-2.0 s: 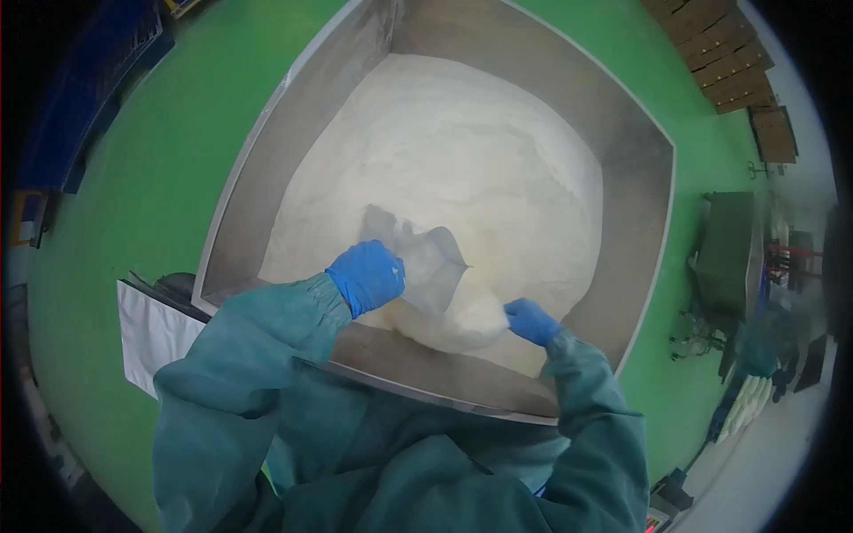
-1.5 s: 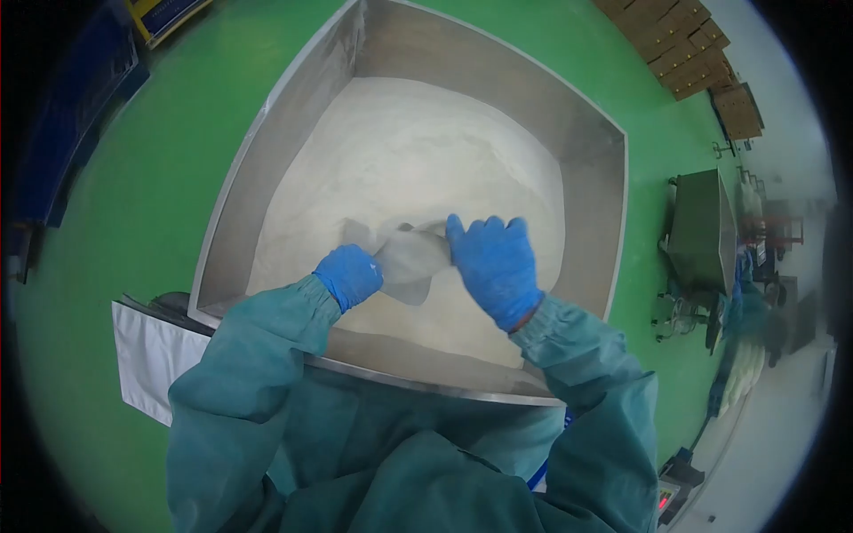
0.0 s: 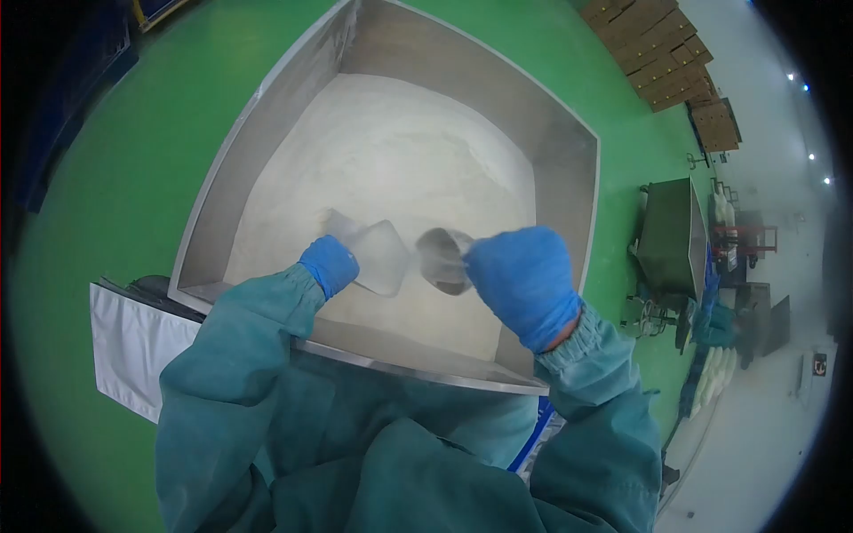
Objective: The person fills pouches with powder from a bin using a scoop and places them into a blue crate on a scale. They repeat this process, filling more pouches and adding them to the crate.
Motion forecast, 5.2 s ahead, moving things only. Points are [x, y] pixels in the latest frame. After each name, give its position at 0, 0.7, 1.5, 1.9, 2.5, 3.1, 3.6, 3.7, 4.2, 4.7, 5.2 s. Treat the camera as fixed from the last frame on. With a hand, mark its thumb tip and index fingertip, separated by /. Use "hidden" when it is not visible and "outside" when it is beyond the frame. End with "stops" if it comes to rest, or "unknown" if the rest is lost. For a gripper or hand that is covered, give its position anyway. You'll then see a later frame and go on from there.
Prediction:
silver foil pouch: [373, 253] [501, 187] [615, 466] [645, 489] [579, 421] [582, 430] stops
left hand: [353, 259]/[352, 258] [421, 144]/[458, 133] [641, 479]/[654, 472] [592, 448]/[635, 434] [425, 376]/[451, 345] [394, 380]/[405, 351] [350, 397]/[342, 370] [339, 385]/[335, 360] [342, 375]/[335, 350] [320, 351]/[312, 328] [347, 381]/[335, 362]
right hand: [476, 270]/[486, 267] [582, 232]/[557, 248] [632, 498]/[608, 504] [667, 500]/[673, 491] [577, 440]/[574, 442] [559, 427]/[552, 424] [561, 421]/[568, 413] [566, 440]/[570, 439] [536, 448]/[533, 449] [549, 461]/[553, 461] [500, 475]/[497, 477]

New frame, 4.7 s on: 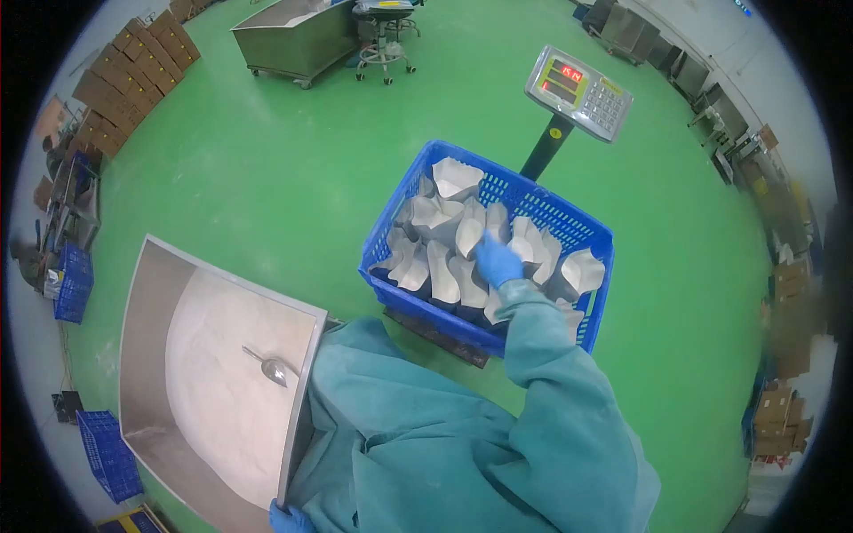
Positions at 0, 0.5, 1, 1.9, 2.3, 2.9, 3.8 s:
left hand: [289, 505]/[277, 504] [289, 506]/[280, 508] [287, 510]/[276, 509] [286, 511]/[276, 508] [284, 503]/[272, 495] [285, 494]/[274, 487] [285, 499]/[277, 489]
right hand: [477, 249]/[487, 234] [510, 294]/[517, 293] [394, 309]/[397, 302] [283, 425]/[292, 414] [290, 370]/[289, 359] [276, 423]/[284, 417] [434, 161]/[433, 168]

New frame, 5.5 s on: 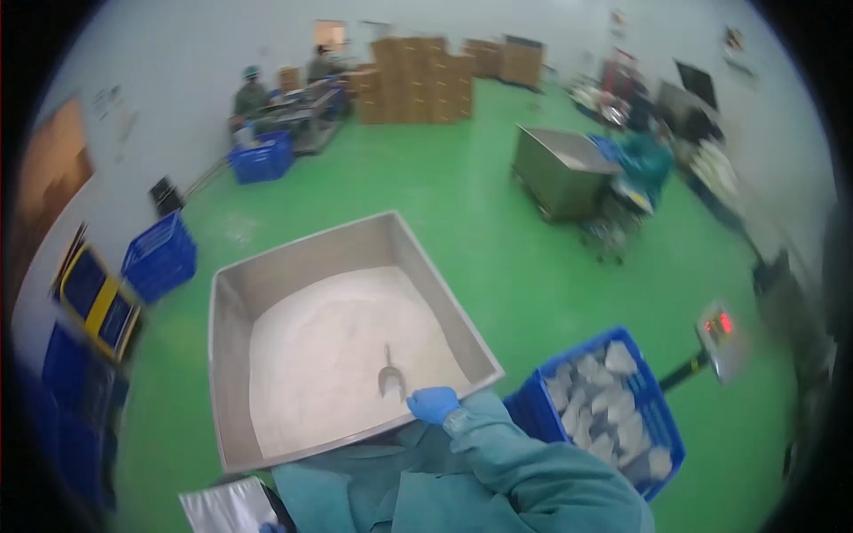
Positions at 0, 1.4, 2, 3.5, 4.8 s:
metal scoop: [391, 377] [391, 377] hidden [364, 381] [363, 376]
silver foil pouch: hidden [190, 516] [271, 401] [292, 403] [301, 388]

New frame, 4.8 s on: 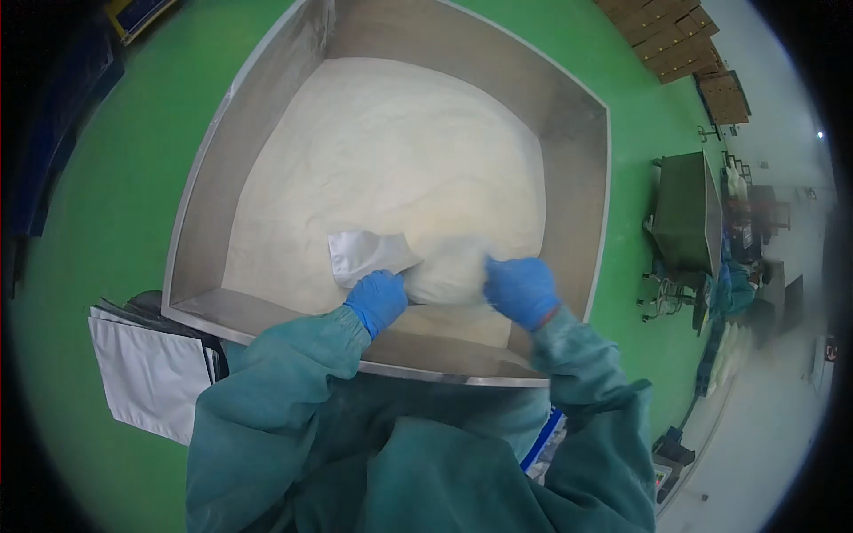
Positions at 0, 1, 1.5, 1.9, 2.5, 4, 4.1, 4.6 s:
metal scoop: [450, 273] [442, 323] [436, 235] [437, 304] [491, 292] [455, 272] stops
silver foil pouch: [371, 257] [391, 255] [390, 257] [389, 252] [387, 257] [440, 337] [431, 366] [672, 439]
left hand: [392, 289]/[390, 285] [383, 276]/[382, 274] [379, 282]/[379, 281] [375, 279]/[375, 272] [381, 285]/[380, 282] [381, 368]/[380, 366] [392, 405]/[394, 405] [689, 479]/[699, 470]
right hand: [500, 285]/[489, 261] [471, 316]/[456, 305] [500, 235]/[468, 207] [459, 279]/[454, 272] [525, 299]/[528, 301] [503, 365]/[500, 364] [502, 379]/[494, 374] [672, 512]/[668, 508]

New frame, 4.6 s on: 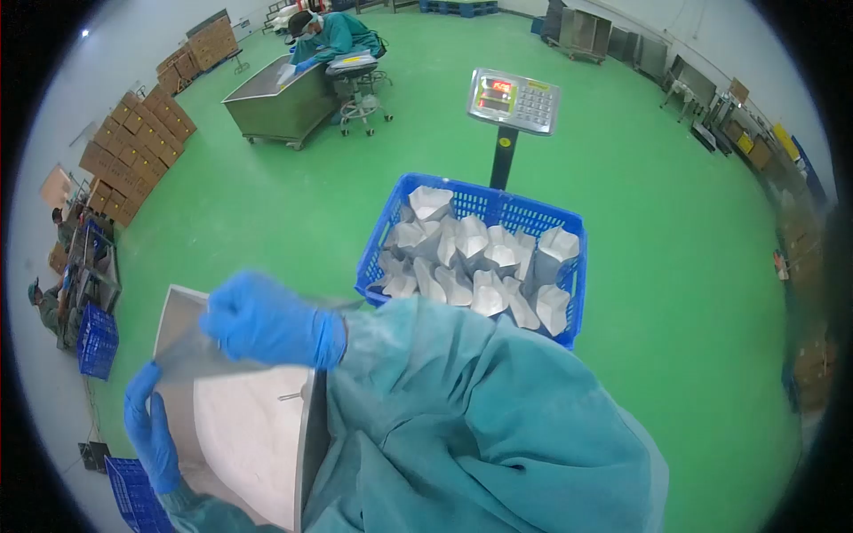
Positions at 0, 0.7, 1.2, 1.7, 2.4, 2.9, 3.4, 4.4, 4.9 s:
silver foil pouch: [197, 357] [502, 149] [515, 147] [484, 179] [474, 211] stops
silver foil pouch: [471, 240] [471, 240] [474, 243] [477, 265] [465, 253] stops
left hand: [164, 404]/[162, 379] [456, 278]/[459, 251] [489, 273]/[489, 276] [485, 298]/[484, 302] [388, 313]/[381, 296] [288, 454]/[297, 464] [287, 485]/[274, 487] [274, 491]/[272, 492] [281, 493]/[288, 502]
right hand: [222, 326]/[228, 330] [554, 112]/[546, 115] [571, 112]/[569, 118] [517, 161]/[516, 171] [463, 236]/[471, 239] [390, 297]/[382, 284] [297, 405]/[300, 402] [282, 423]/[286, 423] [279, 311]/[282, 318]

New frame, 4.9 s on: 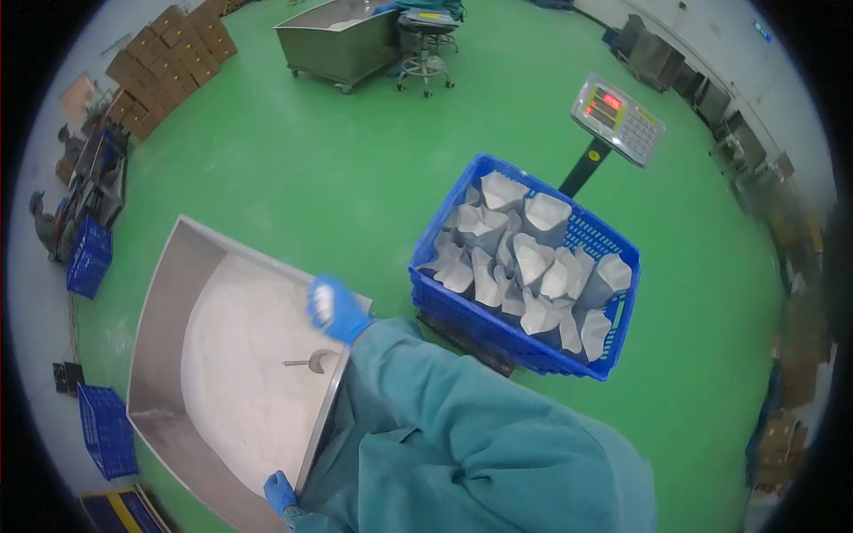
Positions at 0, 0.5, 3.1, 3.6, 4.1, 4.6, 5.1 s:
metal scoop: [317, 361] [317, 361] [317, 361] [317, 361] [317, 361] [286, 347] hidden
silver foil pouch: hidden hidden outside [238, 519] [203, 494] [189, 473] [194, 464]
left hand: [277, 472]/[281, 481] [280, 474]/[282, 481] outside [283, 494]/[267, 492] [232, 504]/[228, 499] [232, 483]/[227, 480] [237, 463]/[233, 460]
right hand: [321, 281]/[324, 291] [547, 191]/[539, 195] [314, 405]/[321, 395] [259, 454]/[253, 449] [192, 416]/[179, 404] [279, 325]/[283, 324] [308, 394]/[309, 393]

